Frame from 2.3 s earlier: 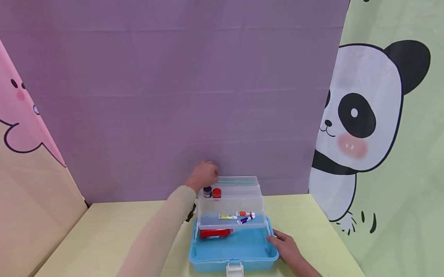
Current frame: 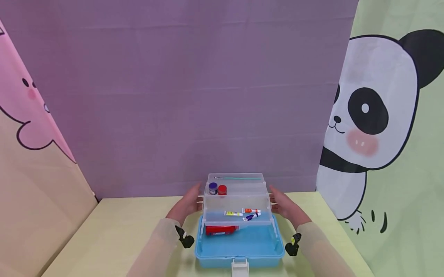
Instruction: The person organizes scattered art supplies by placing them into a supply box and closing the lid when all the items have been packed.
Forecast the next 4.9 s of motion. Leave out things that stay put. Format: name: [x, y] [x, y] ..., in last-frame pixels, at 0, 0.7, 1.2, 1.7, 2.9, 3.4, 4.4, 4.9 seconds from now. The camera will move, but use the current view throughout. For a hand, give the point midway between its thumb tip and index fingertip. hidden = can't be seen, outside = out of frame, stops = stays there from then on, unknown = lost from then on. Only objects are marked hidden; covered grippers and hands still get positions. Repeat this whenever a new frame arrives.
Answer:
left hand: [197, 186] [198, 185] [198, 179] [195, 178] [196, 191] [200, 201] [203, 217] [204, 226]
right hand: [261, 189] [257, 185] [259, 182] [262, 184] [268, 192] [264, 204] [262, 222] [260, 230]

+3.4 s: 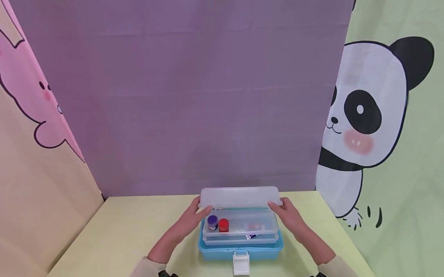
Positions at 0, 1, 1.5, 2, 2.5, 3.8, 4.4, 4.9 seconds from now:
left hand: [203, 198] [206, 213] [207, 221] [207, 225] stops
right hand: [264, 201] [263, 218] [260, 226] [259, 230] [259, 230] [238, 243] [236, 240] [234, 237]

